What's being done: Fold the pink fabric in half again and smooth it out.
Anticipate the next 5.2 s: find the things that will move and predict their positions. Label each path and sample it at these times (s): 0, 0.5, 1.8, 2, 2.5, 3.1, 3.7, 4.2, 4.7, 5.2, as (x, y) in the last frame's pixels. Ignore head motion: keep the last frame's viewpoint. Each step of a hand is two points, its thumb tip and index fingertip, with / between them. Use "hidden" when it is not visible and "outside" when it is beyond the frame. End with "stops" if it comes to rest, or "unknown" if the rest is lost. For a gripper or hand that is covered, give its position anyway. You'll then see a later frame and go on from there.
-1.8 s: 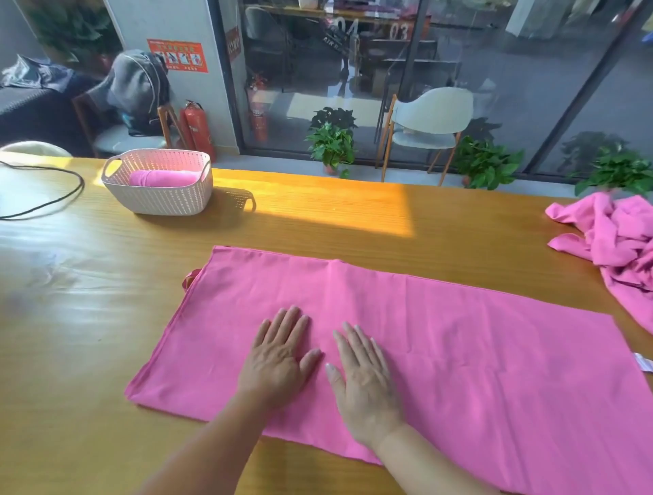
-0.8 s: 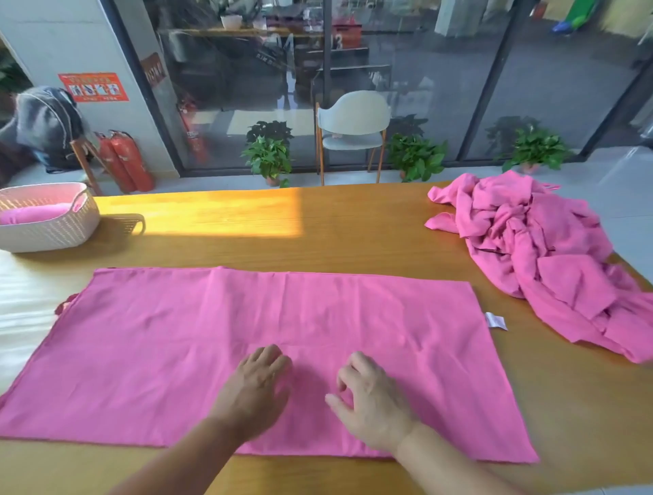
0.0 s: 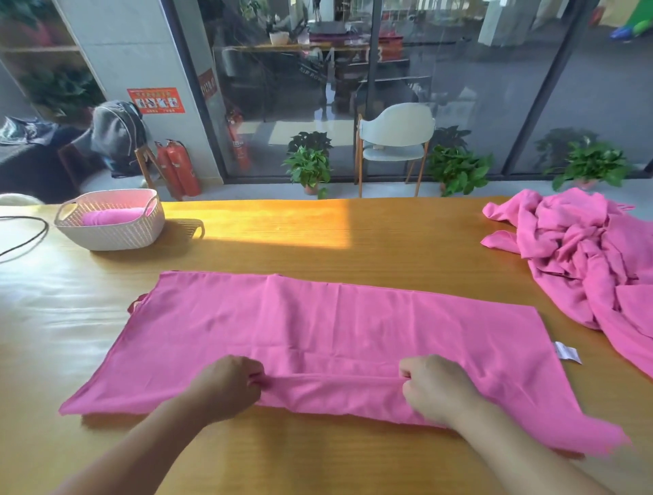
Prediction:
pink towel with hanging loop: (337, 352) (330, 327) (339, 307) (337, 306) (342, 302) (323, 301) (316, 300) (305, 293) stops
left hand: (253, 383)/(254, 385) (252, 276)/(243, 281) (259, 248)/(250, 243) (248, 264)/(230, 256) (224, 305)/(204, 289) (166, 301)/(146, 325) (161, 291)/(154, 285) (161, 272)/(157, 274) (165, 288)/(147, 290) (177, 281)/(166, 265)
right hand: (421, 385)/(418, 390) (417, 293)/(419, 298) (415, 276)/(421, 269) (359, 285)/(377, 272) (354, 283)/(365, 258) (311, 276)/(317, 265) (309, 277)/(315, 263) (220, 298)/(223, 274) (222, 299)/(234, 272) (226, 290)/(232, 269)

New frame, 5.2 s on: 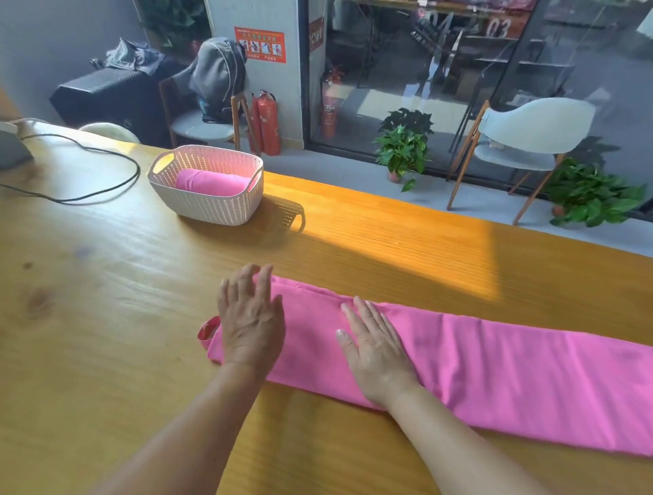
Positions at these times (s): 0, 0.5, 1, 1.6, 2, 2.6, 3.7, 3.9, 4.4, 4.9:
pink towel with hanging loop: (444, 367) (471, 370) (471, 370) (469, 371) (477, 370) (475, 371) (460, 368) stops
left hand: (275, 294)/(266, 268) (308, 315)/(277, 282) (274, 330)/(258, 313) (237, 360)/(227, 369) (229, 342)/(220, 357) (224, 340)/(219, 343) (387, 339)/(369, 295) (357, 327)/(333, 285) (457, 344)/(444, 307) (522, 359)/(496, 313)
right hand: (338, 328)/(345, 295) (482, 338)/(497, 311) (420, 347)/(430, 311) (416, 342)/(417, 315) (423, 345)/(421, 316) (422, 348)/(423, 313) (420, 350)/(423, 313) (418, 349)/(423, 314) (464, 349)/(465, 316) (594, 381)/(605, 346)

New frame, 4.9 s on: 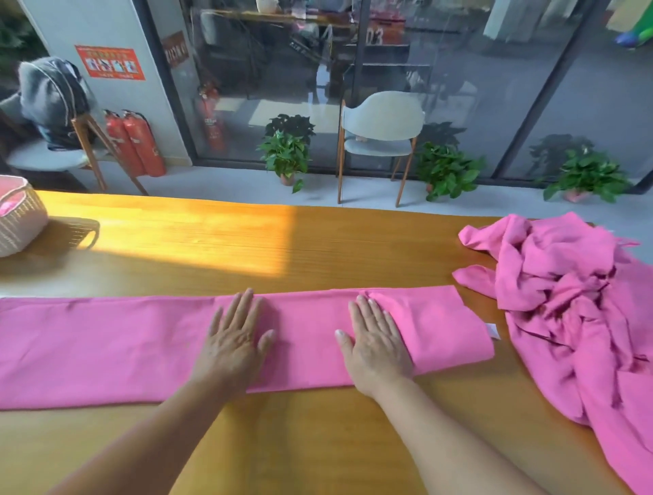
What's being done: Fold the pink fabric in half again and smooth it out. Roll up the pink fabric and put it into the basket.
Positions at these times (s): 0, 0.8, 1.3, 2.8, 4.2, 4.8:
pink towel with hanging loop: (245, 344) (287, 339) (292, 337) (283, 338) (310, 334) (211, 465)
left hand: (271, 323)/(253, 287) (413, 322)/(390, 282) (422, 328)/(391, 283) (412, 329)/(395, 291) (304, 298)/(284, 268) (250, 385)/(225, 354)
right hand: (342, 326)/(356, 293) (453, 308)/(449, 301) (449, 297)/(464, 310) (439, 336)/(444, 304) (371, 410)/(409, 391) outside

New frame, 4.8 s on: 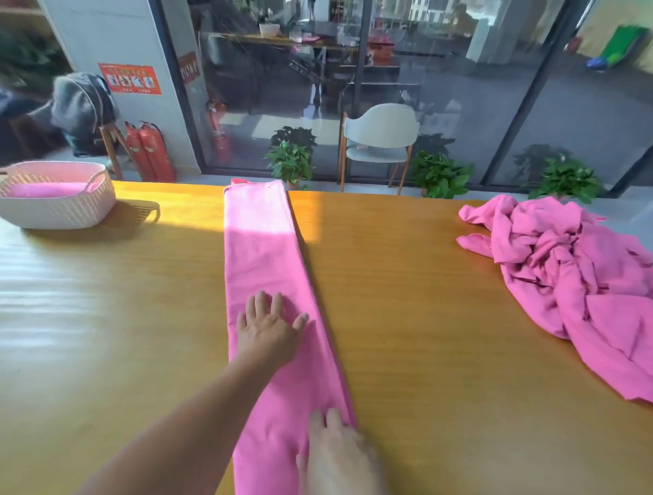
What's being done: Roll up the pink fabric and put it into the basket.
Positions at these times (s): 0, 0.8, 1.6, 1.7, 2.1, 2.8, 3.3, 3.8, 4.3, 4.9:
pink towel with hanging loop: (286, 357) (277, 327) (273, 365) (272, 369) (274, 388) (279, 354) (280, 349) (278, 333) (277, 330) (278, 310)
left hand: (305, 311)/(279, 293) (286, 283)/(279, 263) outside/(273, 491) outside/(277, 489) outside (253, 448)/(256, 454) (263, 475)/(274, 471) (253, 413)/(262, 416) (265, 476)/(264, 449) (263, 384)/(273, 375)
right hand: (294, 446)/(312, 414) (278, 334)/(281, 308) outside/(287, 489) outside outside (300, 444)/(307, 440) (304, 468)/(296, 477) (299, 426)/(307, 425) (299, 437)/(300, 429) (297, 397)/(295, 382)

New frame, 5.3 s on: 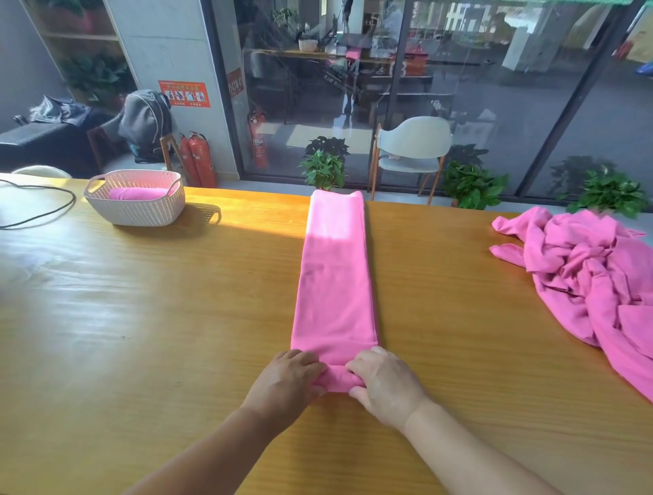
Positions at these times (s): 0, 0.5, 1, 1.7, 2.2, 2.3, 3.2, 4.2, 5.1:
pink towel with hanging loop: (335, 296) (334, 285) (334, 279) (332, 265) (330, 258) (327, 261) (328, 260) (336, 255) (328, 268)
left hand: (328, 383)/(330, 367) (327, 334)/(330, 329) (332, 346)/(328, 339) (334, 322)/(330, 318) (325, 307)/(330, 295) (323, 311)/(328, 302) (323, 288)/(325, 277) (332, 279)/(323, 275) (328, 281)/(325, 284)
right hand: (346, 386)/(346, 371) (347, 337)/(337, 340) (344, 346)/(344, 332) (347, 318)/(350, 316) (344, 315)/(340, 293) (343, 316)/(341, 304) (338, 315)/(340, 293) (339, 298)/(348, 284) (337, 293)/(337, 279)

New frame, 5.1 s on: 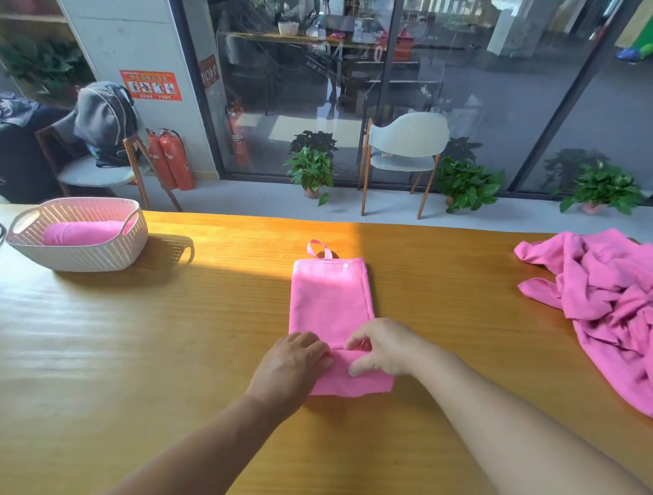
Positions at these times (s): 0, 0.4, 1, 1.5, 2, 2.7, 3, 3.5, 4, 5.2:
pink towel with hanging loop: (334, 337) (333, 329) (333, 341) (341, 322) (330, 298) (316, 308) (295, 345) (240, 412) (203, 461) (11, 416)
left hand: (336, 361)/(330, 357) (335, 347)/(325, 341) (332, 354)/(323, 337) (335, 346)/(329, 305) (332, 271)/(311, 262) (312, 273)/(318, 276) (289, 299)/(306, 303) (249, 350)/(260, 339) (249, 409)/(266, 385) (43, 379)/(67, 366)
right hand: (347, 373)/(344, 348) (347, 384)/(343, 335) (350, 352)/(347, 344) (347, 337)/(343, 306) (342, 317)/(339, 271) (317, 314)/(323, 306) (299, 300)/(303, 317) (249, 368)/(265, 366) (198, 371)/(202, 373) (45, 334)/(47, 333)

